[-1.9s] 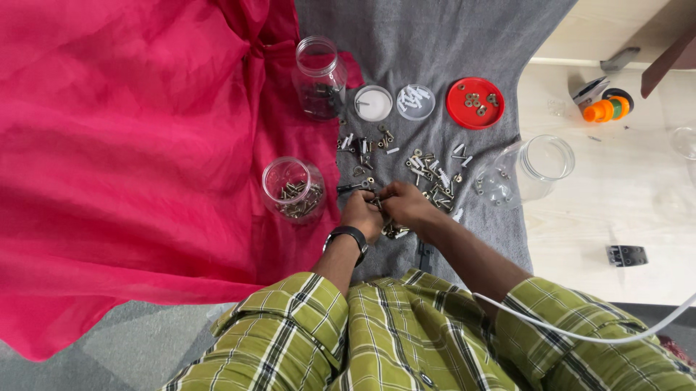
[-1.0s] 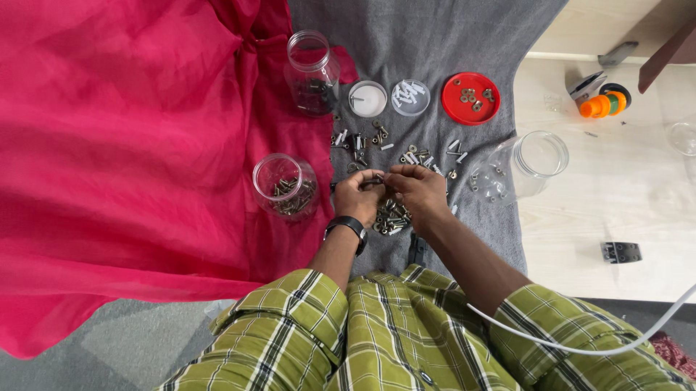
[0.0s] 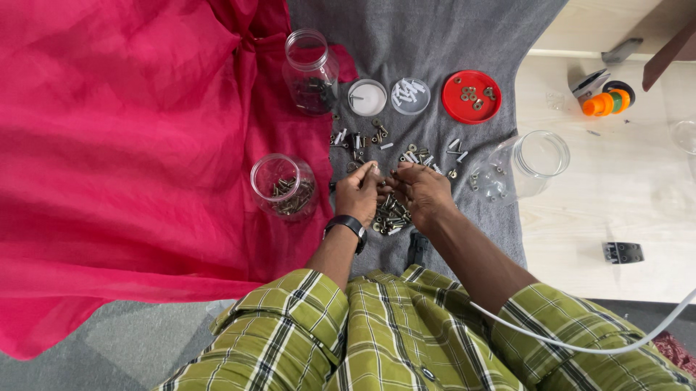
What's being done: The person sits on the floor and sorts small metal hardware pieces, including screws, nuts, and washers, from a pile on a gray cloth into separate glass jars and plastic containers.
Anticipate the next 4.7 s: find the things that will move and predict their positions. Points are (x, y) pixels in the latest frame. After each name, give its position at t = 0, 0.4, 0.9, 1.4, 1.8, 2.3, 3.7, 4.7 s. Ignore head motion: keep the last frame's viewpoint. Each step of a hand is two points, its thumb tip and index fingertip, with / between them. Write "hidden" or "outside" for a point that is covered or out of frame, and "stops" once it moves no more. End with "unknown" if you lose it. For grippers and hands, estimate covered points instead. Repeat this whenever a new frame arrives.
left hand: (378, 169)/(379, 162) (375, 181)/(380, 179) (385, 197)/(381, 191) (382, 196)/(379, 200) (378, 195)/(377, 195) (372, 196)/(365, 196) (377, 205)/(365, 191) (385, 183)/(382, 182)
right hand: (401, 171)/(402, 166) (394, 180)/(397, 175) (389, 193)/(387, 189) (396, 187)/(393, 190) (399, 191)/(394, 190) (364, 158)/(355, 160) (389, 206)/(395, 190) (392, 181)/(391, 178)

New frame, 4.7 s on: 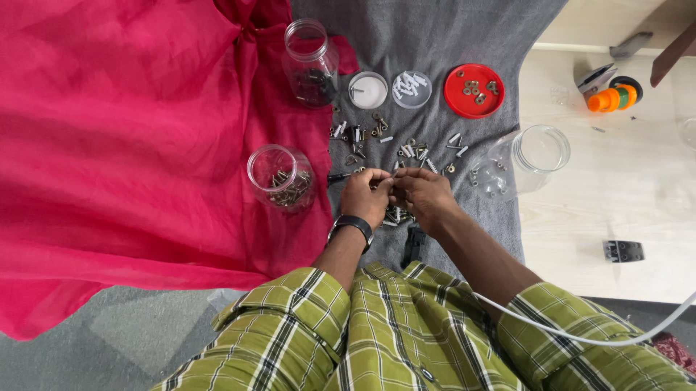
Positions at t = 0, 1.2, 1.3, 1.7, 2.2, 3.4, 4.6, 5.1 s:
small metal screw: (391, 177) (297, 158) (280, 165) hidden hidden hidden hidden hidden
left hand: (390, 180)/(387, 179) (384, 190)/(374, 185) (383, 191)/(375, 185) (378, 192)/(374, 191) (389, 190)/(389, 187) (389, 172)/(387, 169) (384, 191)/(384, 189) (383, 205)/(379, 188)
right hand: (397, 178)/(396, 175) (305, 155)/(299, 143) (289, 165)/(283, 153) (371, 144)/(370, 134) (416, 181)/(417, 174) (403, 173)/(400, 165) (416, 101)/(408, 103) (391, 186)/(387, 148)

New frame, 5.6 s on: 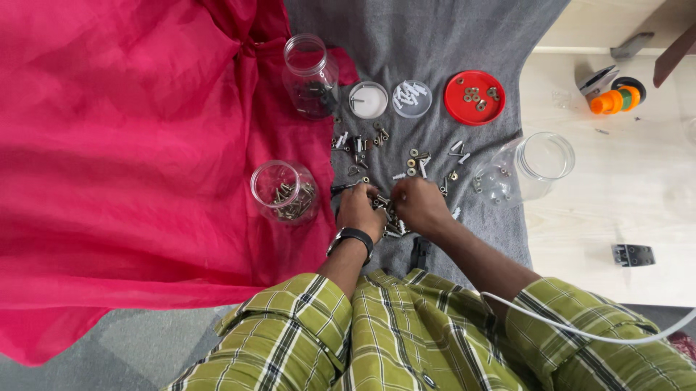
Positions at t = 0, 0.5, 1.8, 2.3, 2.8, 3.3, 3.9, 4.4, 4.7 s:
thin metal screw: hidden (390, 189) (392, 180) (392, 179) (391, 152) (362, 104) stops
left hand: (380, 212)/(374, 192) (388, 190)/(383, 189) (385, 193)/(382, 192) (384, 193)/(381, 191) (380, 195)/(379, 194) (385, 205)/(375, 193) (385, 216)/(376, 195) (379, 189)/(373, 184) (379, 195)/(371, 182)
right hand: (399, 204)/(393, 198) (396, 176)/(396, 177) (395, 181)/(397, 180) (395, 185)/(395, 174) (403, 145)/(395, 147) (391, 146)/(386, 129) (398, 220)/(395, 203) (394, 196)/(390, 188) (390, 176)/(386, 170)

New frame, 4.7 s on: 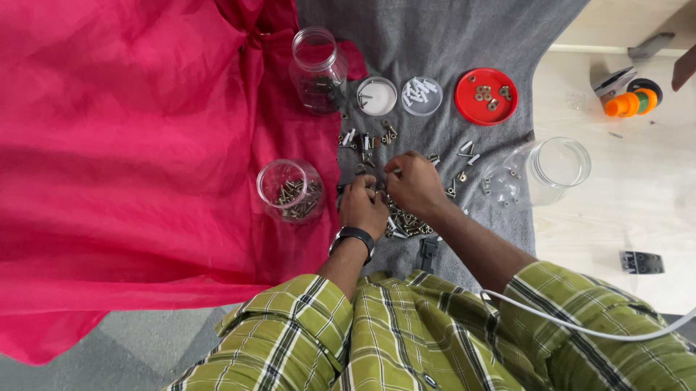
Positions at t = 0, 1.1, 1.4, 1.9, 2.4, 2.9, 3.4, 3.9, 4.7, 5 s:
bunch of metal screws: hidden hidden hidden hidden hidden hidden (382, 200) (382, 198) (383, 179) (380, 186)
left hand: (381, 195)/(372, 182) (386, 185)/(379, 171) (387, 185)/(380, 171) (388, 193)/(377, 185) (383, 213)/(369, 191) (380, 219)/(354, 200) (387, 211)/(372, 200) (393, 206)/(385, 189) (380, 184)/(380, 175) (372, 177)/(374, 177)
right hand: (392, 176)/(389, 169) (363, 141)/(357, 103) (360, 137)/(354, 96) (339, 153)/(331, 102) (292, 216)/(252, 173) (362, 194)/(370, 169) (397, 212)/(412, 189) (392, 205)/(382, 190) (398, 179)/(396, 172) (398, 179)/(397, 172)

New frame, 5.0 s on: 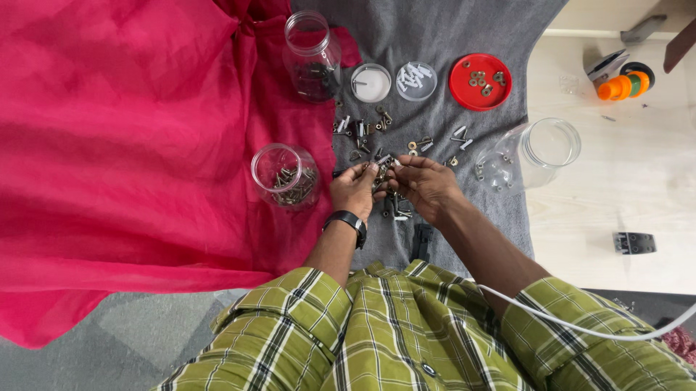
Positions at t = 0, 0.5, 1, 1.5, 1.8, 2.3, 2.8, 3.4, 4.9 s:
bunch of metal screws: (383, 174) (385, 178) (386, 177) (396, 165) (340, 134) (293, 145) hidden hidden hidden
left hand: (374, 164)/(376, 165) (380, 165)/(376, 165) (383, 173)/(382, 170) (382, 179)/(381, 176) (380, 182)/(370, 170) (385, 178)/(372, 169) (372, 188)/(366, 158) (383, 191)/(378, 179) (370, 194)/(369, 182)
right hand: (401, 166)/(400, 160) (397, 168)/(403, 156) (393, 164)/(387, 166) (394, 161)/(392, 157) (318, 147)/(314, 133) (288, 152)/(278, 143) (395, 198)/(378, 163) (395, 190)/(390, 183) (377, 187)/(385, 184)

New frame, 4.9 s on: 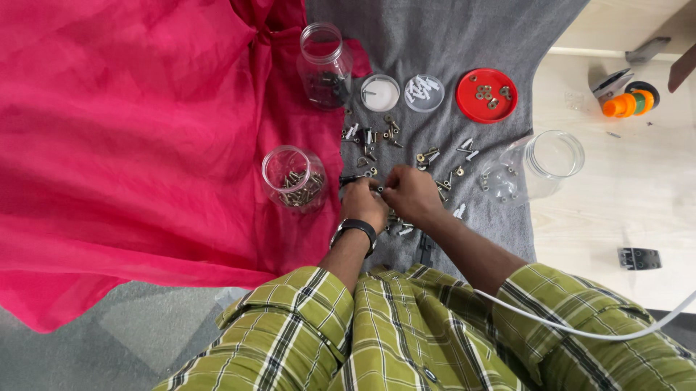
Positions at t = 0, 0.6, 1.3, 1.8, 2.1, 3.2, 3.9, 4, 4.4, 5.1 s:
left hand: (377, 197)/(376, 185) (378, 199)/(382, 195) (380, 197)/(381, 192) (403, 188)/(400, 185) (422, 191)/(422, 189) (424, 192)/(420, 190) (394, 219)/(378, 189) (389, 215)/(376, 186) (392, 197)/(392, 182) (404, 186)/(402, 176)
right hand: (384, 190)/(392, 187) (386, 171)/(378, 161) (390, 188)/(388, 179) (409, 181)/(408, 175) (431, 162)/(432, 156) (559, 143)/(563, 134) (404, 201)/(403, 167) (398, 207)/(393, 170) (400, 207)/(399, 194) (413, 181)/(402, 174)

